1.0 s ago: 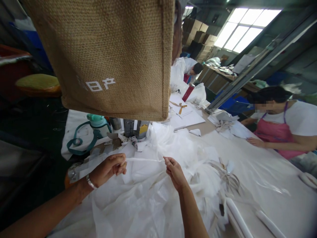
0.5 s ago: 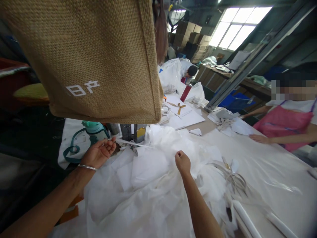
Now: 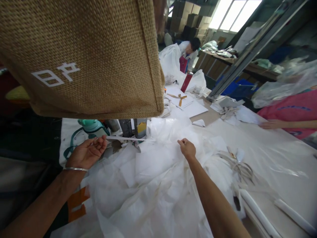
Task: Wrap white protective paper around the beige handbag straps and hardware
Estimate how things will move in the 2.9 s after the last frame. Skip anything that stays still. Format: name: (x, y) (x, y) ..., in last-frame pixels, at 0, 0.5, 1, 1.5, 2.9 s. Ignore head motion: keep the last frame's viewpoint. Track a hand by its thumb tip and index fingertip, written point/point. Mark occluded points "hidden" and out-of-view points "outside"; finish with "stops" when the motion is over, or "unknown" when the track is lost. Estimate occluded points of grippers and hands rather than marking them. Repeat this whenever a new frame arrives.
white tie strip: (130, 139) (155, 173) (184, 176) hidden (178, 179)
left hand: (97, 140)/(96, 139) (139, 189)/(144, 204) unknown
right hand: (179, 140)/(180, 145) (166, 162)/(168, 156) (170, 135)/(169, 135) unknown

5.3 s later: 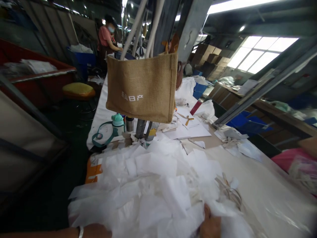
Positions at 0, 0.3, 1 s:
bundle of beige bags wrapped in white paper: (151, 195) (152, 196) (142, 202)
right hand: (209, 204)/(212, 211) (211, 215)/(219, 220) (171, 196)/(188, 189)

